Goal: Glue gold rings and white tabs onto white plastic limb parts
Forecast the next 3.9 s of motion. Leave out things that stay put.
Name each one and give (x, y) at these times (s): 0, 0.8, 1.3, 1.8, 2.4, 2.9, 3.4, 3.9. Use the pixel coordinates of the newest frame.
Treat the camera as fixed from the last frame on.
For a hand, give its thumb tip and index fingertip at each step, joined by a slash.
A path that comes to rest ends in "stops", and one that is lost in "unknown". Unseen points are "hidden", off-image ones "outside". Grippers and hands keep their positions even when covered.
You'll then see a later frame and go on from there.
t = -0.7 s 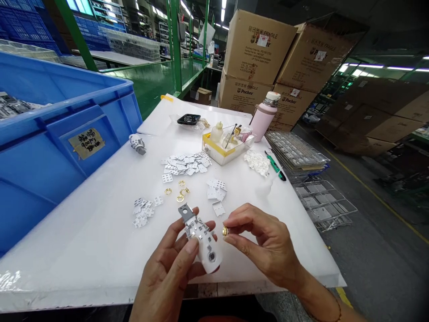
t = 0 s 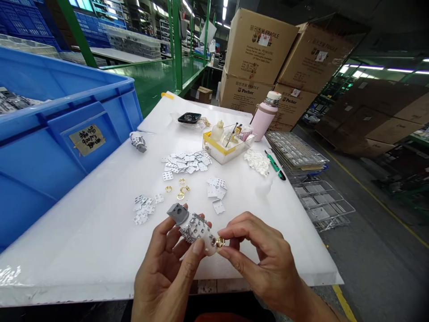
white and grey plastic limb part: (194, 229) (203, 238) (194, 235) (193, 234) (196, 232) (194, 232) (197, 233) (197, 234)
gold ring: (220, 241) (219, 238) (228, 229) (227, 227) (226, 241) (224, 244) (220, 248) (219, 248)
left hand: (207, 236)/(184, 215) (208, 232)/(202, 213) (199, 229)/(191, 214) (197, 227)/(188, 213) (203, 230)/(190, 215) (203, 232)/(189, 218) (206, 234)/(189, 221) (210, 238)/(191, 222)
right hand: (220, 254)/(218, 241) (224, 235)/(217, 232) (235, 228)/(233, 229) (229, 233)/(226, 230) (228, 252)/(227, 238) (226, 255)/(223, 239) (227, 258)/(222, 249) (224, 257)/(219, 252)

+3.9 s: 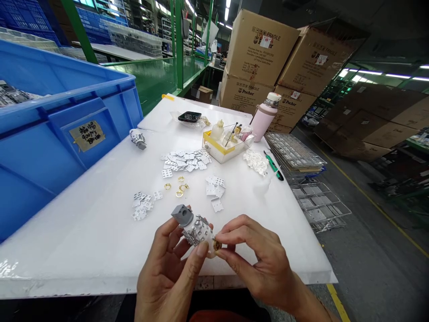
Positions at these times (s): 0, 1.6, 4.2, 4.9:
white and grey plastic limb part: (196, 230) (184, 219) (187, 221) (182, 216)
gold ring: (217, 244) (189, 236) hidden hidden
left hand: (208, 234)/(190, 218) (179, 216)/(175, 200) (207, 233)/(178, 203) (195, 221)/(170, 198)
right hand: (221, 253)/(216, 247) (230, 121)/(231, 126) unknown

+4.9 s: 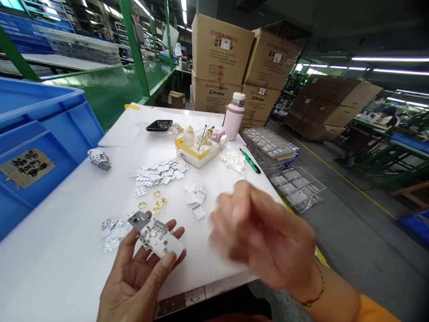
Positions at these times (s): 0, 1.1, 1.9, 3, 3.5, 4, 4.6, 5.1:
white and grey plastic limb part: (157, 237) (176, 239) (178, 238) (177, 238) (177, 238) (176, 237) (175, 238) (175, 241)
white squeeze glue bottle: hidden (222, 196) (221, 206) (223, 213) (223, 215) (226, 219) (232, 219) (231, 210)
left hand: (169, 240)/(143, 220) (174, 231)/(175, 221) (175, 229)/(178, 220) (177, 229)/(178, 222) (176, 229)/(178, 223) (175, 230)/(177, 223) (173, 231)/(174, 222) (170, 239)/(177, 221)
right hand: (257, 189)/(243, 210) (226, 188)/(221, 195) (221, 204)/(216, 205) (223, 210)/(217, 209) (223, 213)/(217, 211) (225, 218)/(219, 216) (238, 214)/(227, 214) (234, 208)/(225, 204)

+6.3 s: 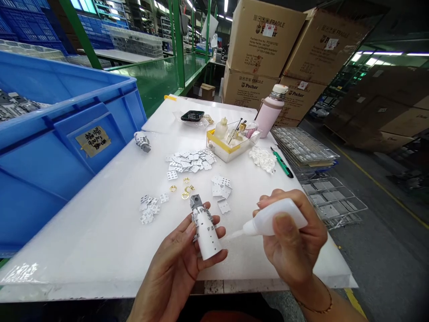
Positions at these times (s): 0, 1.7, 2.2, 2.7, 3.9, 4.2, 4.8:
white and grey plastic limb part: (205, 228) (199, 228) (199, 227) (200, 224) (211, 236) stops
white squeeze glue bottle: (276, 218) (301, 174) (298, 177) (296, 182) stops
white patterned square tab: hidden hidden hidden (226, 187) (213, 233) (212, 234) (213, 243)
left hand: (201, 222)/(209, 206) (202, 226)/(197, 203) (203, 224)/(197, 205) (201, 220)/(199, 204) (208, 226)/(211, 221) (209, 227)/(204, 221) (210, 229)/(210, 222)
right hand: (279, 214)/(264, 211) (306, 171)/(291, 184) (292, 180)/(298, 177) (226, 190)/(235, 193) (233, 235)/(212, 228) (237, 243)/(214, 236) (238, 258)/(214, 247)

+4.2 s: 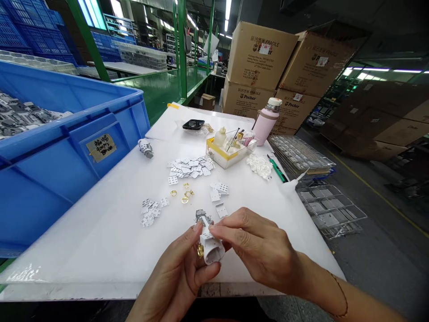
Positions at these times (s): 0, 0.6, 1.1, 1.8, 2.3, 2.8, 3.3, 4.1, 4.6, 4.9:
white and grey plastic limb part: (209, 239) (208, 238) (205, 236) (194, 232) (196, 227) (200, 229) (204, 233) stops
white patterned square tab: (210, 233) (210, 242) (210, 251) (197, 249) (196, 244) (199, 247) (196, 246) hidden hidden hidden
white patterned square tab: hidden hidden hidden (217, 189) (221, 210) (219, 227) (235, 213) (212, 230) (210, 235) (209, 239)
left hand: (207, 228)/(202, 223) (208, 230)/(208, 224) (211, 236)/(210, 215) (199, 234)/(197, 213) (199, 226)/(200, 207) (205, 232)/(204, 208) (203, 237)/(205, 217) (204, 241)/(203, 220) (202, 241)/(198, 218) (204, 240)/(199, 216)
right hand: (232, 242)/(211, 234) (233, 255)/(212, 245) (226, 221)/(211, 223) (211, 174)/(208, 166) (220, 214)/(225, 213) (224, 238)/(220, 237) (237, 219)/(239, 217) (237, 241)/(219, 232) (235, 248)/(215, 238) (236, 248)/(213, 244)

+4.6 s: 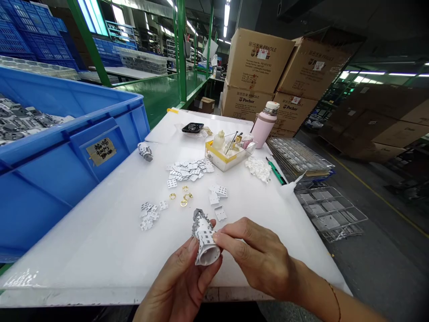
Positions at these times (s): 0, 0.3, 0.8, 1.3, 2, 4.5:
white and grey plastic limb part: (205, 238) (204, 239) (206, 241) (204, 244) (212, 216) (201, 215)
white squeeze glue bottle: (287, 191) (287, 191) (287, 191) (287, 191) (287, 191) (297, 184)
white patterned square tab: hidden hidden (201, 258) (198, 261) (203, 232) (202, 228)
white patterned square tab: (208, 238) (207, 242) (212, 255) (212, 261) (215, 236) hidden
left hand: (200, 245)/(197, 221) (202, 243)/(198, 219) (209, 244)/(212, 230) (205, 251)/(211, 219) (202, 228)/(200, 236) (198, 227)/(202, 222)
right hand: (233, 251)/(213, 241) (233, 251)/(210, 248) (218, 254)/(222, 245) (213, 261)/(209, 225) (212, 236)/(223, 206) (290, 187)/(297, 193)

